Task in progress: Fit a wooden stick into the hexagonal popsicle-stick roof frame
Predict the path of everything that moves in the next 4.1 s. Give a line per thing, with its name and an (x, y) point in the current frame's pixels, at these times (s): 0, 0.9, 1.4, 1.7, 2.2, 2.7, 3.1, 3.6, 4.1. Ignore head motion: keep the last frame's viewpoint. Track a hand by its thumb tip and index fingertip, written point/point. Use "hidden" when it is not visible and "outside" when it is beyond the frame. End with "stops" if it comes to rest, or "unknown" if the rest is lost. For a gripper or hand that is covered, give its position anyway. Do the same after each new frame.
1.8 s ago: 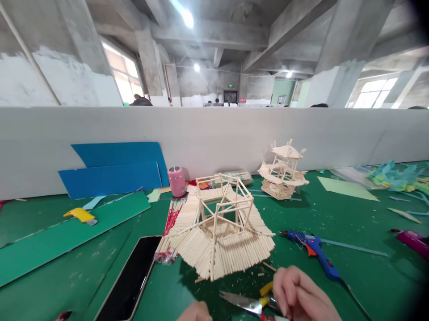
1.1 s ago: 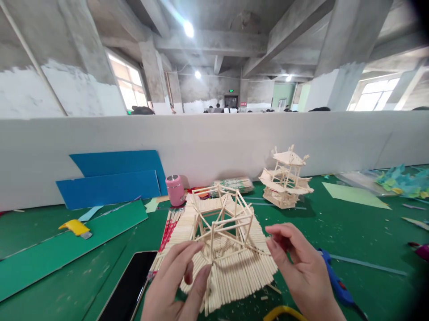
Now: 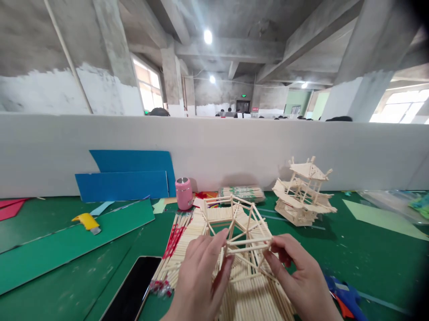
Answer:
left hand: (224, 259)/(230, 233) (222, 256)/(238, 237) (225, 265)/(216, 225) (229, 260)/(231, 248) (231, 252)/(235, 247) (231, 252)/(236, 249) (230, 256)/(231, 241) (257, 254)/(266, 240) (263, 248)/(269, 234)
right hand: (268, 253)/(266, 249) (275, 249)/(276, 234) (271, 253)/(266, 240) (258, 255)/(247, 244) (246, 247)/(234, 238) (247, 248)/(235, 242) (251, 250)/(242, 235) (274, 249)/(272, 237) (274, 245)/(269, 241)

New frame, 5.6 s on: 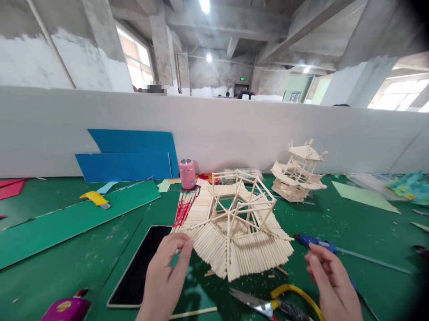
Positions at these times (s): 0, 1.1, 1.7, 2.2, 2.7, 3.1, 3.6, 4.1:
hexagonal wooden stick roof frame: (233, 229) (237, 229) (236, 226) (237, 227) (234, 226) (232, 227) (232, 219) (231, 213)
left hand: (191, 243)/(192, 251) (223, 236)/(222, 221) (234, 225)/(238, 219) (225, 226)/(226, 216) unknown
right hand: (311, 258)/(309, 249) (279, 234)/(283, 212) (267, 230)/(268, 211) (275, 232)/(280, 211) (287, 243)/(285, 228) (277, 211)/(271, 204) (268, 197)/(262, 196) (262, 193)/(257, 192)

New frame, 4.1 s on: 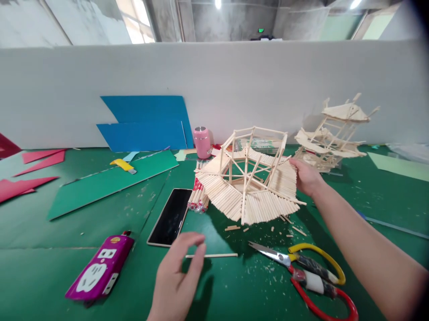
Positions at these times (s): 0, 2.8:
thin wooden stick: (211, 256) (248, 209)
left hand: (203, 248)/(206, 239) (271, 207)/(269, 214)
right hand: (284, 157)/(277, 158) (280, 217)/(270, 208)

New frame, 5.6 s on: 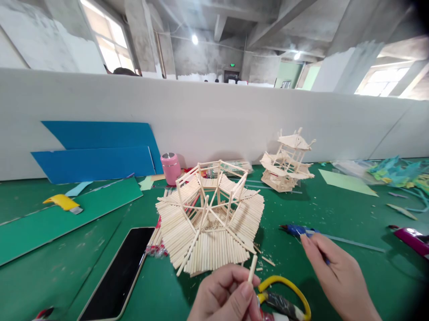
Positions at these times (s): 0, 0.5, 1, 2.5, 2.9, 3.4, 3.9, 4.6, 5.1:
thin wooden stick: hidden hidden (240, 220) (226, 201) (227, 201) (223, 200) (222, 200) (221, 199) (226, 200)

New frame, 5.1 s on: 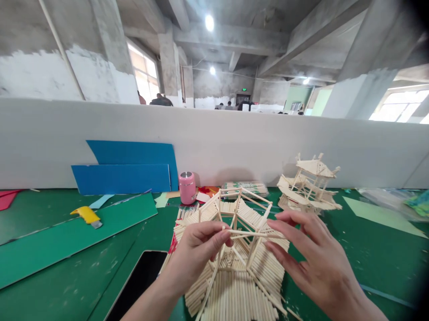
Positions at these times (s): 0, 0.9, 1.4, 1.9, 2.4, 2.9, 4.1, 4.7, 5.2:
right hand: (276, 242)/(269, 225) (267, 239)/(262, 233) (266, 239)/(264, 234) (266, 239)/(265, 234) (265, 240)/(264, 236) (267, 239)/(267, 229) (274, 242)/(272, 225) (263, 240)/(265, 239) (263, 239)/(265, 239)

